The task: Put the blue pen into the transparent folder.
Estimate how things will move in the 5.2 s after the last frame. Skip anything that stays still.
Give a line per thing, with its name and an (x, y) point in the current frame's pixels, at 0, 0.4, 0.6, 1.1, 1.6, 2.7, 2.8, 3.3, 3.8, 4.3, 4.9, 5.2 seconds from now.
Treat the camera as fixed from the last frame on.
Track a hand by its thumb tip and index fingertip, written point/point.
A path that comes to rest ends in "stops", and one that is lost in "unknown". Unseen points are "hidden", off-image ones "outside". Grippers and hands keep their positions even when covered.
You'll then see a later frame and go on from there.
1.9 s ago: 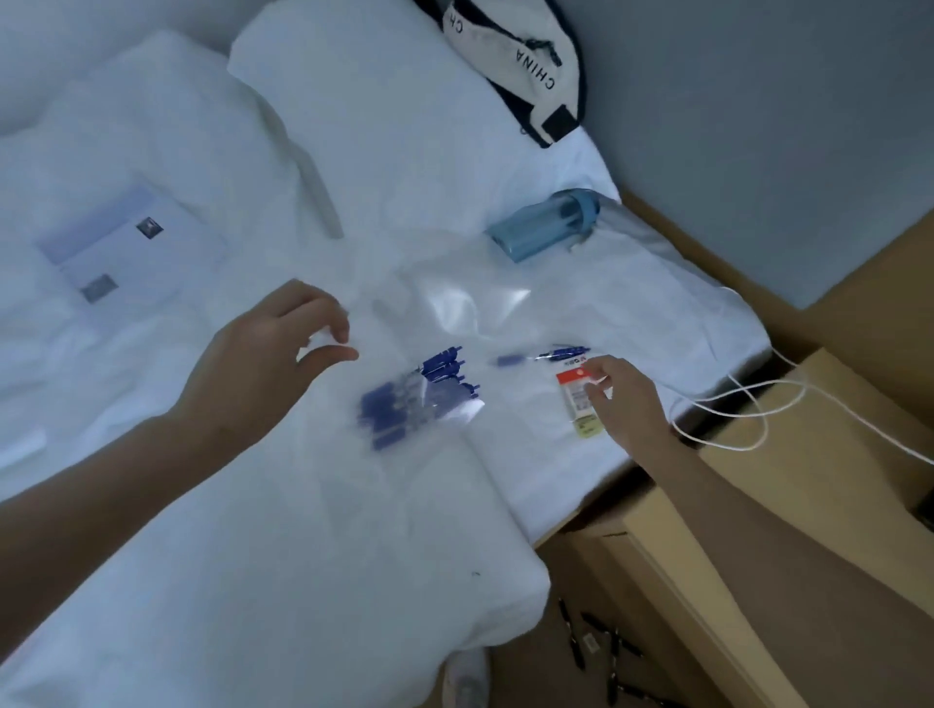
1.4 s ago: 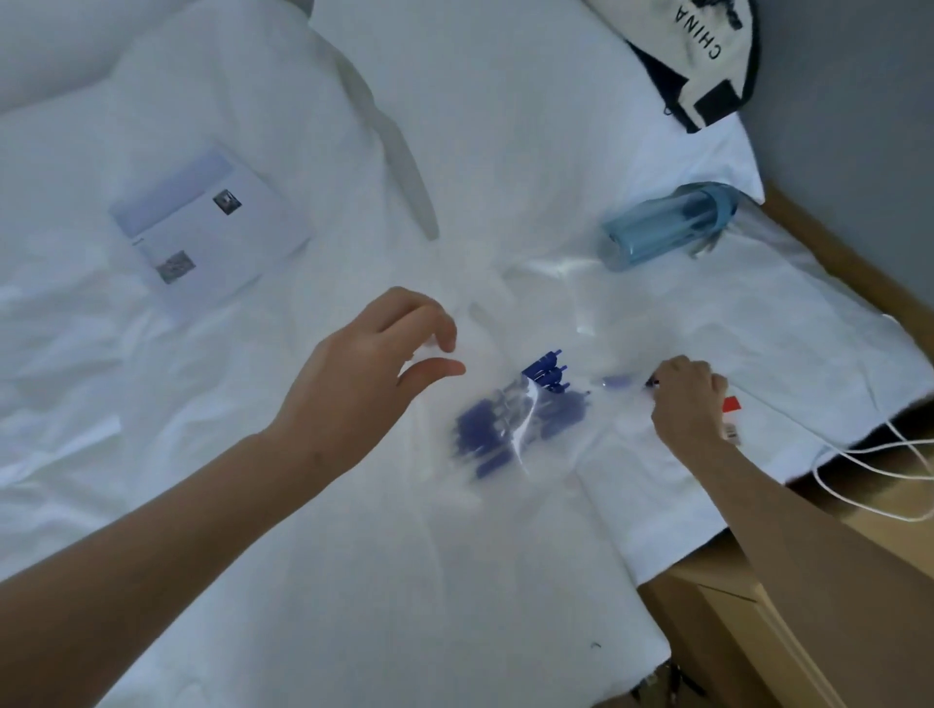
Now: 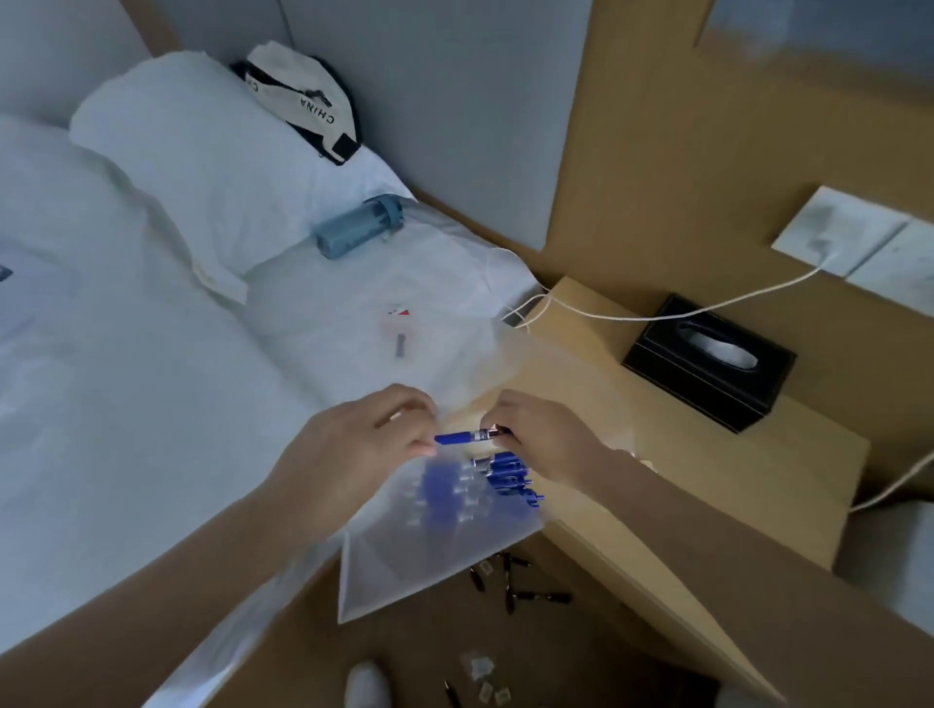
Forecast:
transparent folder with blue pens: (452, 453) (486, 499) (476, 506) (481, 510) (469, 545) outside outside (369, 683) (378, 682) (381, 672) (381, 673) (376, 680)
blue pen: (476, 435) (497, 505) (491, 516) (481, 515) hidden hidden hidden hidden hidden hidden hidden hidden
left hand: (435, 444)/(431, 434) (465, 516)/(474, 503) (453, 535)/(463, 520) (453, 522)/(447, 516) (448, 568)/(439, 558) outside outside (367, 694)/(368, 675) (392, 665)/(406, 637) (391, 678)/(406, 647) (386, 693)/(400, 656) (387, 692)/(401, 656)
right hand: (494, 425)/(480, 420) (518, 496)/(505, 483) (513, 518)/(499, 504) (524, 544)/(508, 518) (549, 588)/(543, 553) outside outside (433, 702)/(430, 703) (451, 705)/(455, 688) (451, 654)/(472, 628) (452, 612)/(455, 605) (429, 634)/(428, 625)

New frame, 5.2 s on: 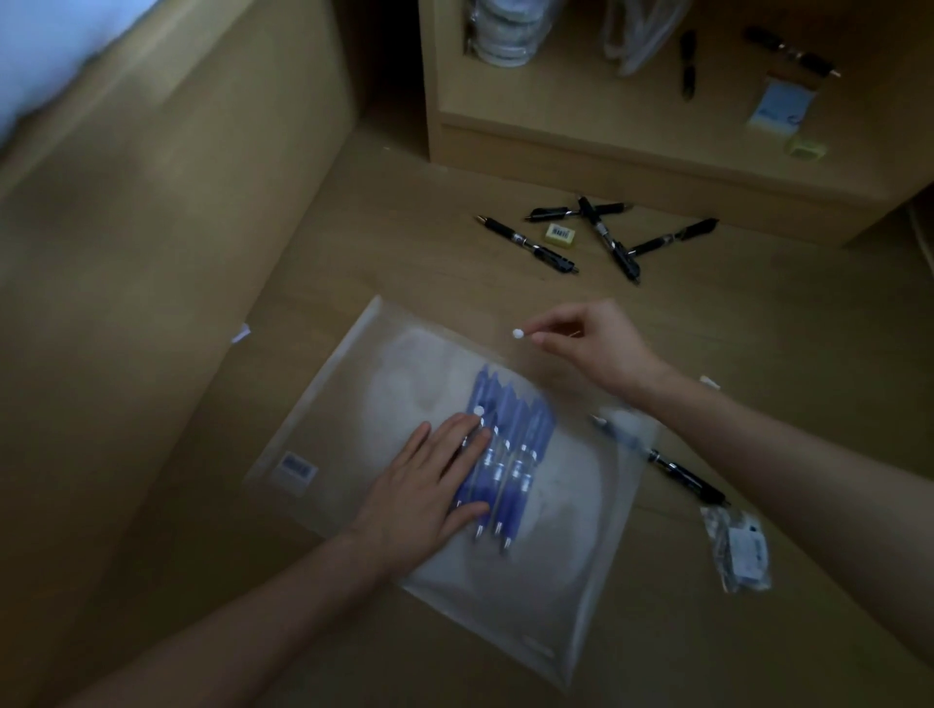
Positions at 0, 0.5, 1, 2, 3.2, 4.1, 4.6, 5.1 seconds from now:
left hand: (489, 488)/(478, 429) (477, 494)/(471, 432) (479, 484)/(472, 427) (478, 494)/(458, 415) (460, 459)/(465, 413) (393, 438)/(373, 381) (371, 450)/(355, 392) (351, 458)/(340, 397)
right hand: (530, 334)/(517, 326) (500, 415)/(484, 401) (505, 436)/(491, 411) (506, 443)/(496, 419) (501, 446)/(498, 409) (538, 431)/(538, 429) (534, 408)/(541, 425) (512, 392)/(517, 350)

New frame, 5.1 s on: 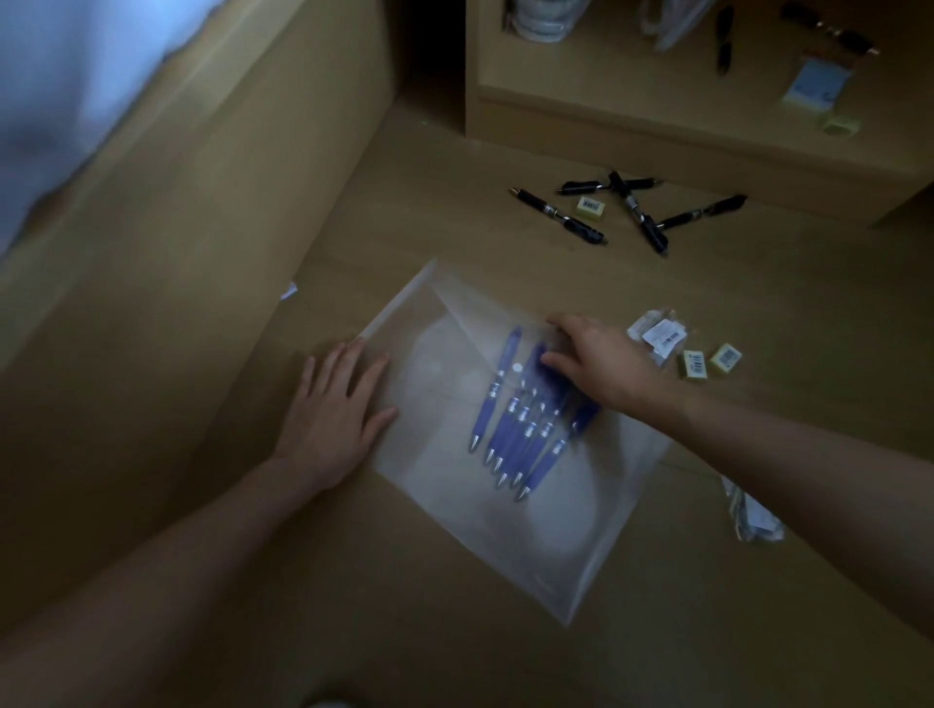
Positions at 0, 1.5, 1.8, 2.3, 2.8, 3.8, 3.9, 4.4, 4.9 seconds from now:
transparent folder with blue pens: (493, 435) (528, 274) (541, 196) (523, 207) (514, 133) (625, 93) (628, 91) (648, 34) (706, 61)
left hand: (393, 402)/(380, 351) (390, 301)/(401, 311) (366, 247)/(380, 251) (398, 316)/(417, 318) (420, 309)/(454, 305) (544, 305)/(567, 297) (553, 303)/(578, 292) (552, 296)/(580, 297) (590, 297)/(602, 278)
right hand: (542, 350)/(548, 313) (678, 237)/(641, 245) (719, 174)/(677, 179) (629, 317)/(618, 304) (692, 257)/(670, 253) (924, 139)/(890, 142) outside/(916, 120) outside/(919, 106) outside/(928, 109)

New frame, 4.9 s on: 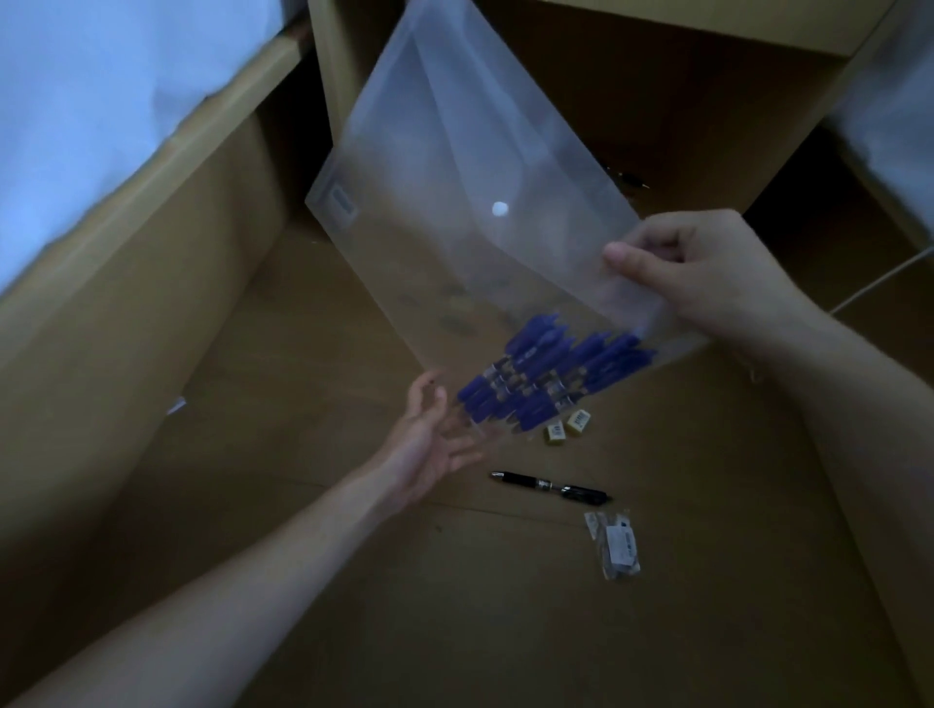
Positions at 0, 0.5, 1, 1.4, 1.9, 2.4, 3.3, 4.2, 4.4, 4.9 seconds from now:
transparent folder with blue pens: (482, 226) (466, 206) (479, 176) (479, 173) (485, 171) (513, 160) (507, 149) (568, 133) (566, 135) (564, 99)
left hand: (447, 387)/(455, 370) (445, 380)/(449, 372) (426, 343)/(436, 332) (420, 333)/(434, 321) (417, 327)/(435, 316) (428, 310)/(446, 299) (422, 291)/(459, 286) (472, 292)/(494, 292) (470, 295)/(492, 295) (474, 274)/(499, 277)
right hand: (603, 250)/(594, 264) (661, 254)/(633, 259) (633, 242)/(620, 241) (644, 286)/(629, 282) (646, 299)/(643, 295) (650, 306)/(634, 298) (628, 279)/(597, 256) (533, 371)/(537, 362) (520, 378)/(521, 367) (532, 346)/(531, 333)

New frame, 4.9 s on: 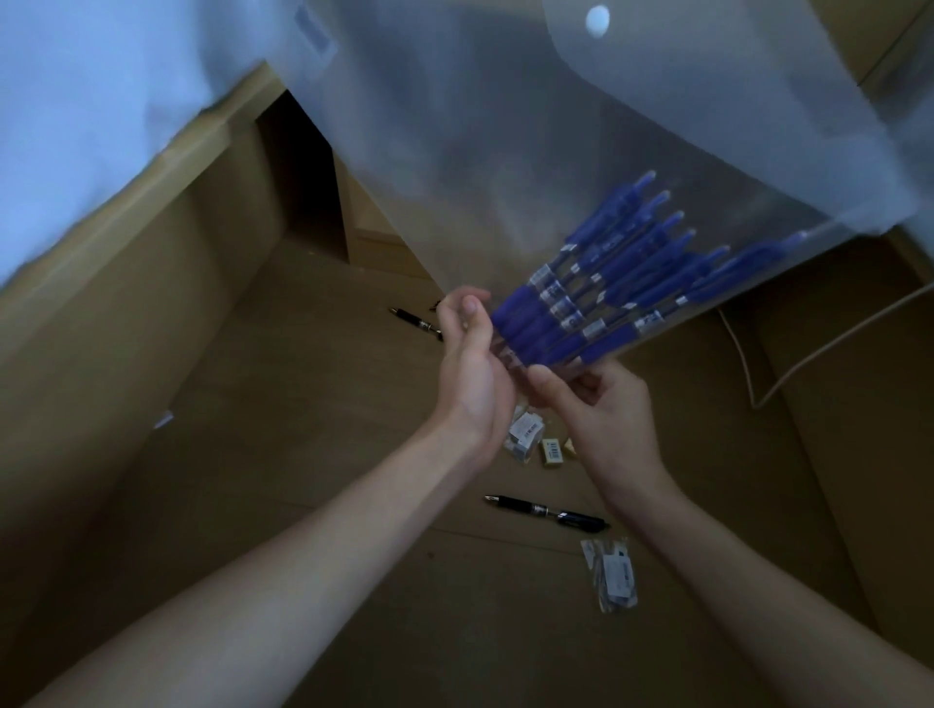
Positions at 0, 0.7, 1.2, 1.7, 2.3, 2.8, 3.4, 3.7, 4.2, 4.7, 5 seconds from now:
transparent folder with blue pens: (569, 124) (549, 117) (555, 108) (499, 114) (516, 211) (440, 371) (423, 380) (417, 385) (424, 402) (487, 543) (485, 551)
left hand: (473, 297)/(499, 302) (467, 282)/(482, 287) (451, 271)/(467, 274) (394, 272)/(418, 274) (410, 332)/(422, 325) (380, 455)/(390, 439) (349, 489)/(366, 476) (343, 486)/(357, 474) (352, 493)/(363, 474) (349, 505)/(359, 492) (346, 494)/(356, 482)
right hand: (531, 373)/(530, 360) (523, 359)/(524, 330) (573, 333)/(568, 318) (717, 265)/(699, 233) (609, 304)/(597, 294) (522, 454)/(499, 431) (498, 478)/(478, 447) (491, 474)/(473, 446) (491, 474)/(475, 460) (501, 480)/(496, 469) (503, 469)/(494, 455)

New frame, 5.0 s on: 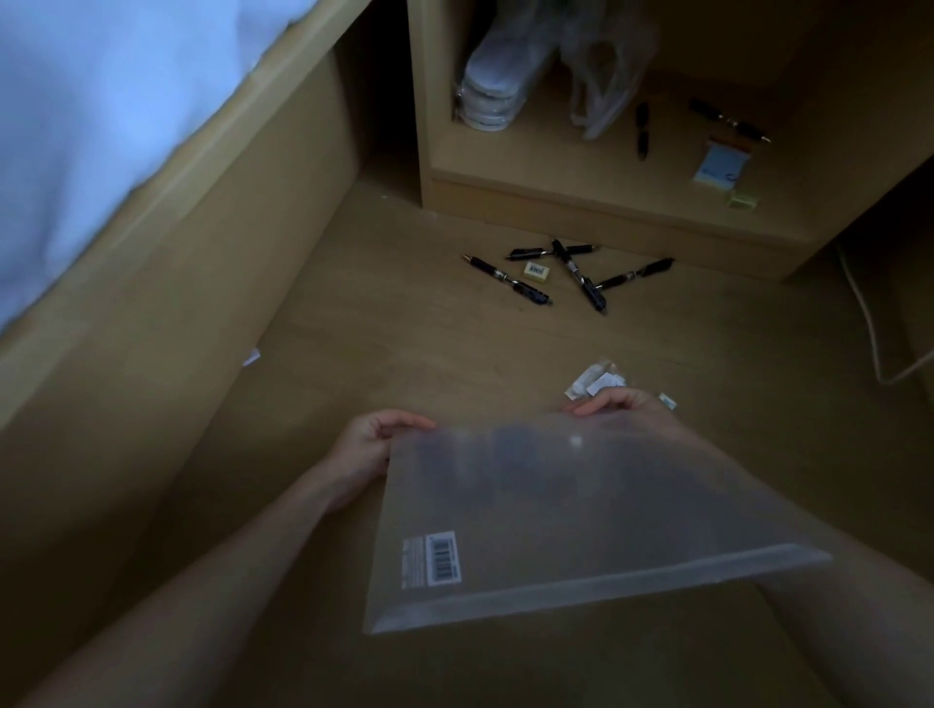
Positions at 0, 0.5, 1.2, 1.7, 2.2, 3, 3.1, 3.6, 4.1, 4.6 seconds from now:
transparent folder with blue pens: (562, 511) (552, 471) (538, 292) hidden hidden hidden hidden hidden hidden hidden
left hand: (421, 441)/(433, 430) (414, 435)/(429, 416) (442, 380)/(449, 361) outside unknown
right hand: (583, 430)/(575, 415) (592, 422)/(577, 401) (632, 382)/(615, 352) outside unknown

